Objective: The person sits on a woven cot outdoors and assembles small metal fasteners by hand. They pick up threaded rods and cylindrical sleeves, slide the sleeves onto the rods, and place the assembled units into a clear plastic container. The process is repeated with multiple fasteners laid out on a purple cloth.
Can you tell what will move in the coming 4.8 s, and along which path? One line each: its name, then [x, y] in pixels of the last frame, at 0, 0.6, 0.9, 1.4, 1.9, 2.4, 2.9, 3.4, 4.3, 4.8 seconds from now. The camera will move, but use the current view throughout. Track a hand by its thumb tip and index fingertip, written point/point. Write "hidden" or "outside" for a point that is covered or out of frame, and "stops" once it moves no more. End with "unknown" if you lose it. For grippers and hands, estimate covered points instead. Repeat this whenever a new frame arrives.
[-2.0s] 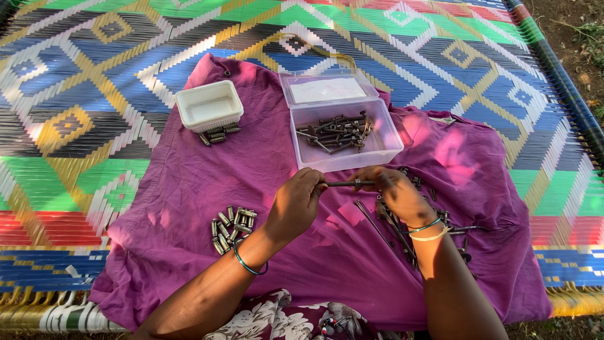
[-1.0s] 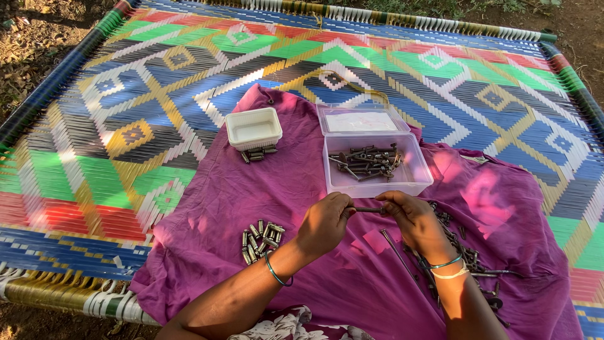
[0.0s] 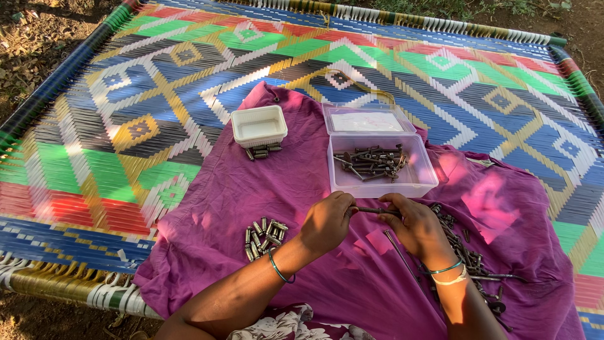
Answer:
left hand: [355, 208]/[352, 206] [356, 207]/[352, 206] [355, 206]/[351, 205] [358, 208]/[354, 207] [356, 206]/[351, 205] [357, 208]/[352, 207] [357, 206]/[351, 204] [356, 208]/[352, 206] [359, 209]/[353, 208] [347, 195]/[346, 207]
right hand: [383, 214]/[384, 198] [377, 219]/[384, 204] [379, 216]/[384, 211] [382, 207]/[388, 207] [379, 215]/[387, 209] [381, 207]/[387, 207] [374, 214]/[384, 209] [374, 205]/[388, 211] [369, 209]/[376, 208] [369, 213]/[382, 208]

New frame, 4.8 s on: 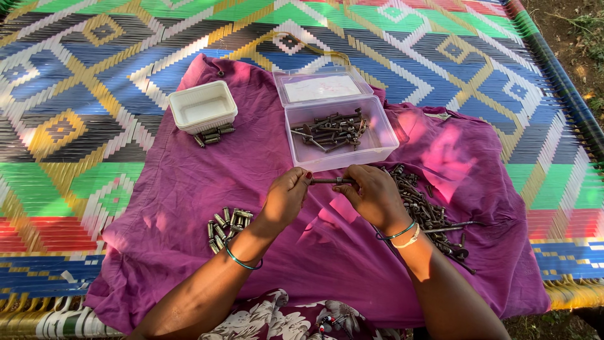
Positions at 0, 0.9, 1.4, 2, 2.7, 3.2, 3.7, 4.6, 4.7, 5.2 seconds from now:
left hand: [311, 173]/[311, 185] [315, 180]/[318, 179] [314, 181]/[318, 179] [315, 182]/[318, 177] [315, 182]/[320, 175] [315, 184]/[321, 174] [312, 184]/[319, 173] [314, 185]/[321, 175] [314, 187]/[321, 177] [318, 188]/[325, 182]
right hand: [335, 188]/[347, 182] [337, 186]/[352, 181] [339, 180]/[352, 180] [334, 190]/[350, 178] [337, 183]/[352, 180] [335, 189]/[353, 183] [339, 179]/[349, 186] [333, 191]/[352, 184] [340, 178]/[352, 182] [343, 172]/[355, 181]

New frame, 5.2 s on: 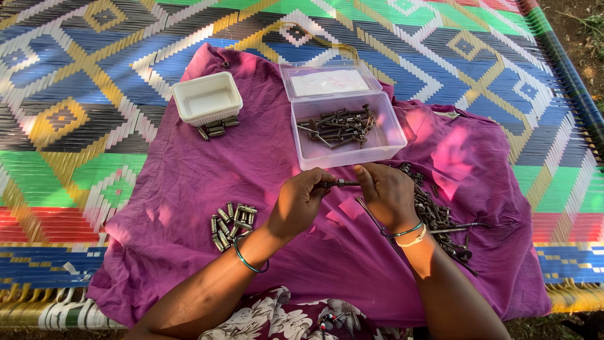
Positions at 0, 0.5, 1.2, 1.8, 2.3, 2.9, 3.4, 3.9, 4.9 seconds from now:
long dark bolt with nut: [341, 183] [341, 182] [342, 185] [339, 144] stops
left hand: [325, 185]/[332, 179] [322, 184]/[329, 177] [324, 187]/[333, 178] [331, 190]/[321, 162] [334, 190]/[331, 167] [341, 192]/[336, 171] [341, 194]/[337, 176] stops
right hand: [350, 170]/[362, 179] [341, 189]/[360, 183] [354, 172]/[367, 183] [358, 173]/[348, 169] [422, 162]/[420, 158] [392, 175]/[389, 171] [382, 167]/[383, 158] [380, 179]/[384, 173] [397, 146]/[390, 132]

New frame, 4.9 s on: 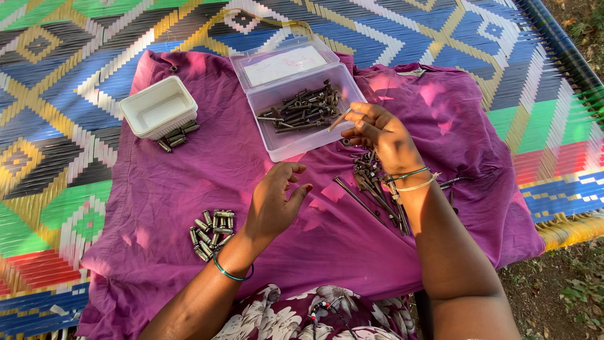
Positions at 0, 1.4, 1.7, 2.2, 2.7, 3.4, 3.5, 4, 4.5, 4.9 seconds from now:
long thin threaded rod: [357, 199] [323, 155] [320, 160] [347, 205] [347, 207] [324, 187] [320, 184] [300, 167] [329, 148] hidden
left hand: [310, 186]/[302, 167] [307, 186]/[305, 187] [305, 179]/[298, 182] [321, 234]/[327, 208] [312, 238]/[321, 230] [311, 241]/[313, 235] [309, 244]/[312, 236] [279, 166]/[288, 178] [278, 159]/[278, 149] [297, 178]/[292, 165]
right hand: [360, 121]/[352, 106] [345, 138]/[341, 131] [331, 145]/[332, 132] [285, 287]/[255, 232] [287, 278]/[267, 238] [286, 276]/[273, 225] [286, 270]/[279, 222] [317, 178]/[310, 165] [335, 145]/[329, 136] [362, 166]/[357, 158]

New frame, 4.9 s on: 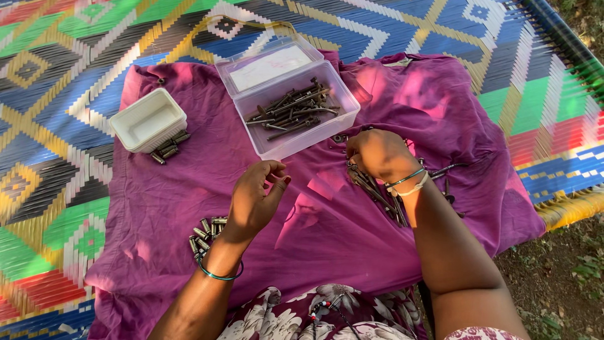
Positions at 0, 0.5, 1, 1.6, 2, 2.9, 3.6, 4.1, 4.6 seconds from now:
thick dark bolt: hidden hidden hidden [336, 107] [310, 118] [302, 116] stops
small thin nail: hidden hidden hidden hidden hidden hidden [298, 179] [318, 125] hidden
left hand: [288, 178]/[283, 166] [295, 181]/[289, 170] [301, 186]/[294, 173] [300, 187]/[294, 173] [299, 186]/[293, 174] [305, 190]/[298, 177] [290, 185]/[296, 185] [283, 175]/[276, 157] [284, 179]/[280, 161]
right hand: [355, 159]/[350, 152] [348, 165]/[351, 165] [327, 166]/[330, 157] [342, 118]/[340, 99] [322, 144]/[315, 124] [339, 175]/[336, 168] [308, 176]/[305, 169] [328, 130]/[325, 120] [354, 164]/[356, 163]

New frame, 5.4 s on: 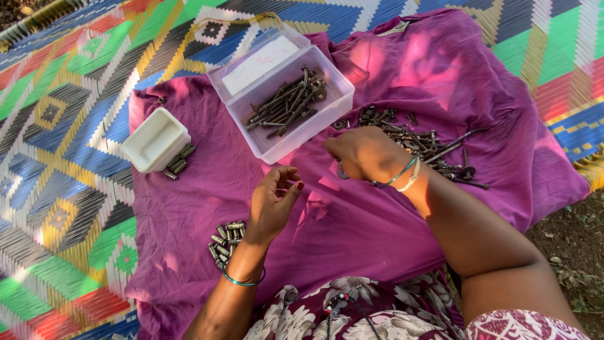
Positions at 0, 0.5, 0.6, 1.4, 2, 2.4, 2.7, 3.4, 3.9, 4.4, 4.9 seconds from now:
medium dark bolt: hidden [292, 183] [296, 180] [301, 176] [295, 175] [300, 121] [292, 101] stops
round metal washer: [343, 173] [343, 173] [343, 173] [343, 173] [343, 173] [343, 173] [343, 173] [314, 183] [294, 191] [278, 183] hidden
left hand: [301, 184]/[296, 169] [307, 190]/[311, 180] [299, 183]/[301, 175] [290, 181]/[296, 177] [283, 179]/[288, 175] [277, 173]/[258, 153] [285, 176]/[273, 156] [292, 180]/[288, 167] [305, 190]/[306, 184] [295, 185]/[295, 178] [292, 178]/[288, 167]
right hand: [343, 164]/[336, 153] [301, 190]/[296, 176] [302, 181]/[299, 163] [306, 170]/[312, 164] [304, 176]/[312, 168] [324, 123]/[313, 134] [313, 160]/[318, 155] [339, 174]/[334, 168] [315, 190]/[312, 180] [308, 184]/[307, 179] [326, 123]/[314, 117]

